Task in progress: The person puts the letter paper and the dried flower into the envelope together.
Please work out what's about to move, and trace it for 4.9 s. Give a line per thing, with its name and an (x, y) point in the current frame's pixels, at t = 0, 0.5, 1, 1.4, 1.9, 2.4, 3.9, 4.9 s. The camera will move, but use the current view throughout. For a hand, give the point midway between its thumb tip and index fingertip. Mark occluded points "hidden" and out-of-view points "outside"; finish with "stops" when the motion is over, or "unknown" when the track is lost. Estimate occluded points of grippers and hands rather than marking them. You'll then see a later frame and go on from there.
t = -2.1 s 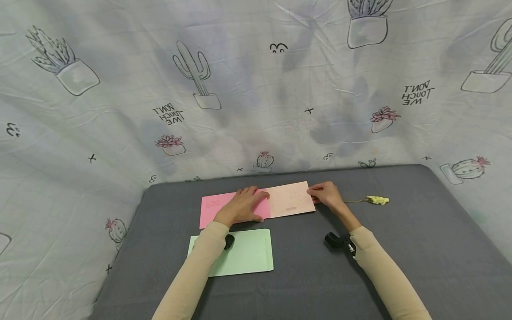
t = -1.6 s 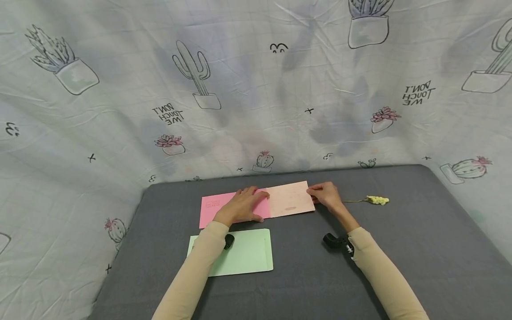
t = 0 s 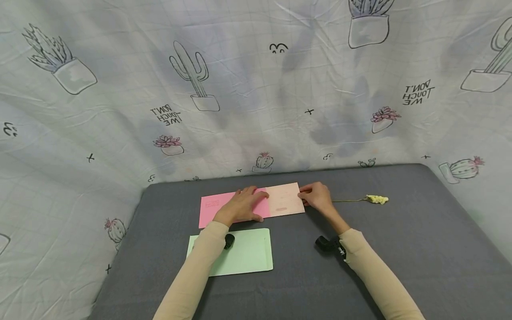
peach letter paper: (284, 200) (282, 201) (281, 201) (278, 202) (275, 202) (273, 202) hidden hidden
right hand: (297, 194) (294, 195) (290, 197) (285, 199) (280, 200) (275, 202) (270, 201) (346, 183)

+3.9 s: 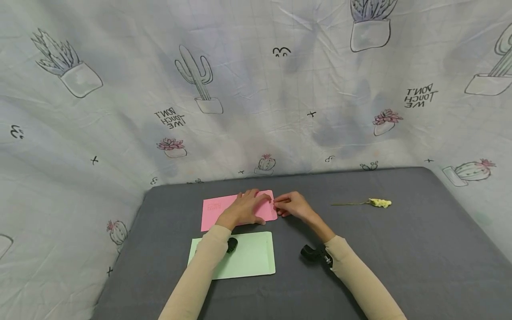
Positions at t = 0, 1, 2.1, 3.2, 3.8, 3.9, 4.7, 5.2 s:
yellow dried flower with stem: (372, 202) hidden (371, 201) (345, 197) (320, 196) (317, 196) (301, 196) (294, 192)
right hand: (272, 204) (348, 185) (381, 203) (355, 200) (329, 198) (326, 198) (309, 198) (302, 193)

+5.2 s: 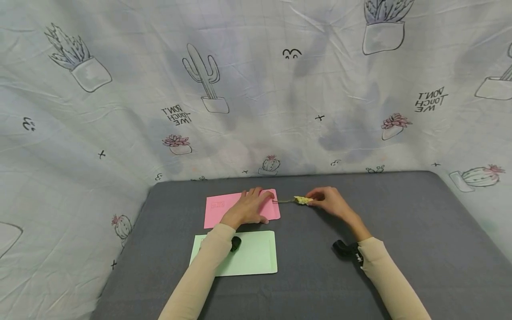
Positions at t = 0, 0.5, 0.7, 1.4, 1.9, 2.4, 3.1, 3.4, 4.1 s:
yellow dried flower with stem: (298, 200) (288, 198) (285, 198) (281, 201) (279, 200) (275, 203) (274, 202) hidden hidden
right hand: (306, 202) (298, 199) (295, 198) (290, 200) (285, 201) (279, 201) (273, 200) (270, 200) (275, 196)

